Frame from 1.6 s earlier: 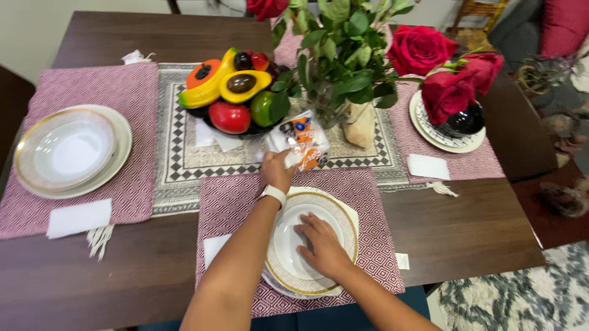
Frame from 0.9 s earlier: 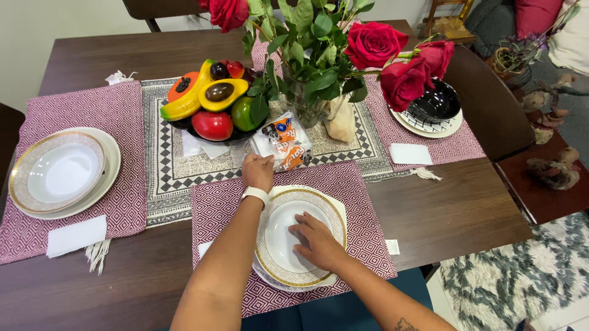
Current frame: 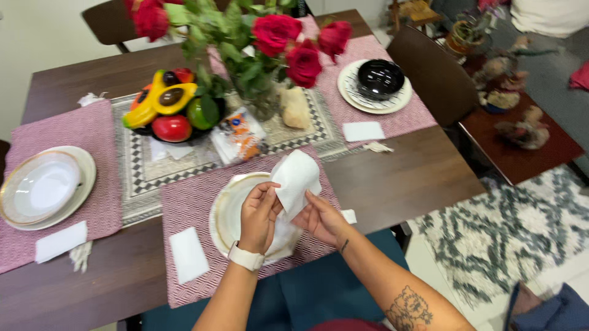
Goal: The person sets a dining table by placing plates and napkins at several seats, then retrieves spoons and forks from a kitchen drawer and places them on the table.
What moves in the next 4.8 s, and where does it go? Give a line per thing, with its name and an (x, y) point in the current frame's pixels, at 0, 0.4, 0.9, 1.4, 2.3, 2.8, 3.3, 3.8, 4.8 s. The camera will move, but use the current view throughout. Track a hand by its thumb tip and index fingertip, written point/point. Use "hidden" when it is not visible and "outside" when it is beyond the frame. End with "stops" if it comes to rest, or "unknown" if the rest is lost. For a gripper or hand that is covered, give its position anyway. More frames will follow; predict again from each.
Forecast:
white paper napkin: (296, 179) (436, 208) (556, 202) (516, 195) (468, 157) (456, 155) (461, 155) (471, 153) (470, 154)
white paper napkin: hidden hidden hidden hidden (422, 175) (412, 176) (422, 175) (429, 174) (438, 178)
left hand: (271, 190)/(276, 187) (413, 219)/(403, 198) (511, 218)/(509, 199) (485, 199)/(466, 193) (426, 167)/(412, 171) (447, 182)/(438, 166) (462, 183)/(441, 167) (473, 189)/(453, 171) (441, 185)/(423, 171)
right hand: (306, 187)/(298, 196) (403, 202)/(397, 199) (503, 205)/(495, 200) (475, 208)/(468, 200) (454, 160)/(443, 155) (424, 164)/(415, 154) (433, 164)/(421, 148) (448, 170)/(436, 161) (463, 174)/(462, 172)

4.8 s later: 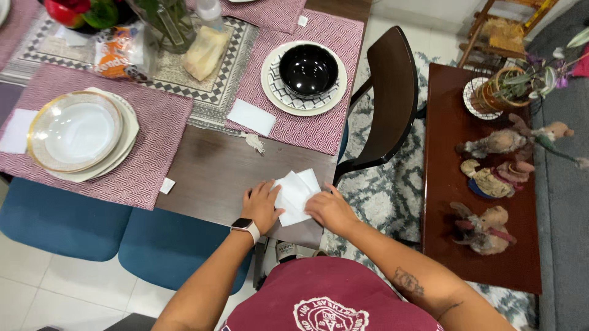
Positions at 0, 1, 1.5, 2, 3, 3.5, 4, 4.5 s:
white paper napkin: (296, 193) (427, 111) (398, 56) (356, 6) (294, 0) outside stops
white paper napkin: (289, 202) (291, 200) (291, 200) (291, 200) (291, 200) (291, 200) (291, 200) (305, 201)
left hand: (283, 210)/(280, 186) (409, 118)/(396, 113) (388, 77)/(372, 76) (344, 26)/(336, 34) (313, 24)/(292, 21) (354, 90)/(343, 87) (391, 215)/(380, 216) (341, 229)/(332, 230)
right hand: (304, 212)/(307, 210) (442, 112)/(442, 109) (417, 52)/(414, 51) (372, 9)/(370, 6) (302, 0)/outside (339, 32)/(334, 22) (343, 170)/(327, 164) (311, 183)/(301, 179)

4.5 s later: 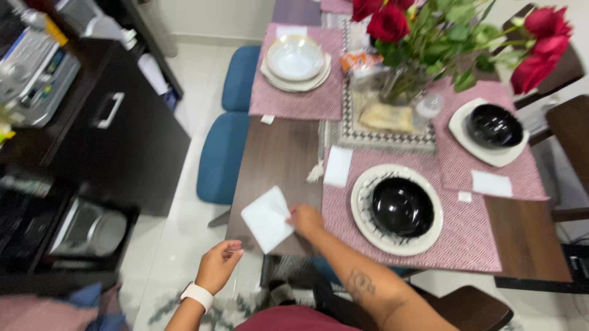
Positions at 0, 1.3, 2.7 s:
white paper napkin: (269, 219) (330, 106) (363, 46)
left hand: (242, 252)/(242, 245) (301, 133)/(304, 126) (253, 193)/(263, 173)
right hand: (287, 222)/(290, 213) (343, 126)/(339, 129) (250, 151)/(252, 147)

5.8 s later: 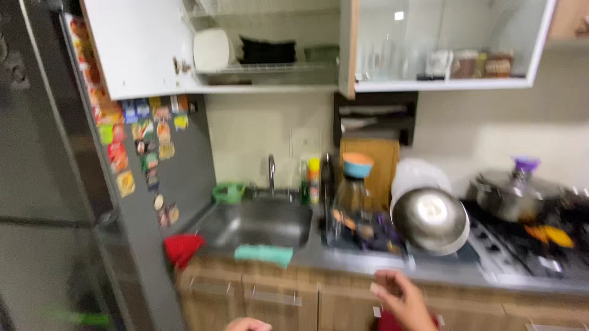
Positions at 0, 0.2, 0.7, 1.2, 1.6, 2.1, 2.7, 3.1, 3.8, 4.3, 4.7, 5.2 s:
wooden cabinet door: (138, 46) (138, 46) (139, 47) (193, 60) (219, 64) (258, 88) hidden hidden hidden hidden hidden hidden
wooden cabinet door: (347, 46) (347, 46) (324, 48) (300, 54) (311, 62) (307, 91) hidden hidden hidden hidden hidden hidden
wooden cutlery drawer: (405, 303) (405, 303) (405, 303) (405, 303) (405, 303) (405, 303) (405, 303) (411, 318) outside outside outside outside
red dish towel: (390, 322) hidden hidden hidden hidden hidden (413, 311) outside outside outside outside outside
left hand: (262, 319)/(268, 318) (227, 232)/(218, 219) (135, 95)/(112, 92) (224, 95)/(217, 84) (269, 102)/(267, 87) (278, 118)/(278, 103) (384, 289)/(389, 283) outside/(414, 326) outside outside outside outside
right hand: (372, 272)/(375, 260) (362, 178)/(373, 161) (323, 95)/(340, 83) (268, 103)/(273, 85) (279, 112)/(276, 84) (283, 162)/(282, 131) (428, 309)/(427, 304) outside/(422, 319) outside outside outside outside

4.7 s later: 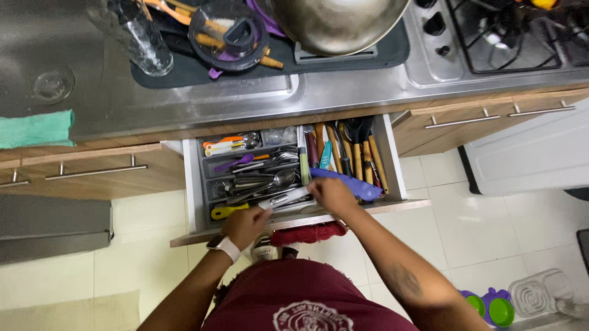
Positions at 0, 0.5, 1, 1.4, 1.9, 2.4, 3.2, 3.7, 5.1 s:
bunch of metal spoons: (269, 184) (269, 184) (269, 184) (241, 180) (229, 168) (246, 177) (218, 177) (254, 174) outside
left hand: (273, 219)/(268, 220) (242, 214)/(240, 216) (239, 194)/(238, 194) (229, 197)/(237, 191) (227, 199)/(231, 203) (239, 193)/(243, 192) (216, 202)/(216, 212) (251, 197)/(245, 204) outside
right hand: (309, 191)/(310, 192) (294, 175)/(296, 175) (281, 173)/(285, 169) (279, 183)/(282, 180) (302, 179)/(300, 175) (308, 178)/(302, 175) (304, 178)/(305, 182) (305, 185)/(306, 185) outside

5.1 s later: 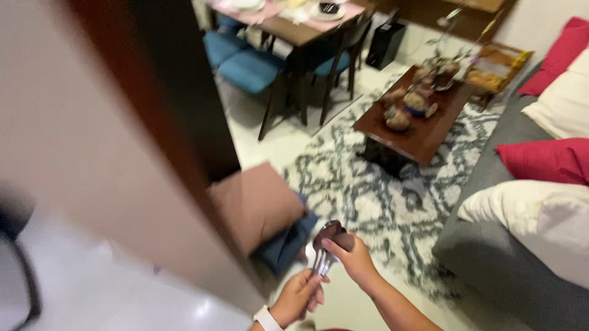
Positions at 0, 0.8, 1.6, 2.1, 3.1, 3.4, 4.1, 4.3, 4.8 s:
bunch of metal spoons: (325, 250) (347, 107) (316, 35) (314, 20) (308, 19) (311, 18) (299, 30) (296, 33) (283, 32)
metal spoon: hidden (353, 114) (335, 32) (344, 16) (334, 7) stops
metal spoon: hidden hidden (320, 35) (318, 20) (312, 19) (314, 19) (303, 24) (295, 36) (292, 27)
left hand: (318, 274)/(326, 280) (353, 115)/(353, 112) (321, 39)/(320, 40) (318, 20)/(320, 25) (314, 20)/(314, 23) (317, 19)/(315, 20) (305, 29)/(303, 33) (301, 31)/(300, 36) (285, 31)/(287, 35)
right hand: (324, 241)/(325, 250) (355, 112)/(355, 114) (342, 26)/(339, 28) (350, 9)/(349, 9) (329, 9)/(328, 8) (317, 19)/(315, 22) (301, 24)/(303, 25) (295, 38)/(295, 38) (296, 30)/(296, 28)

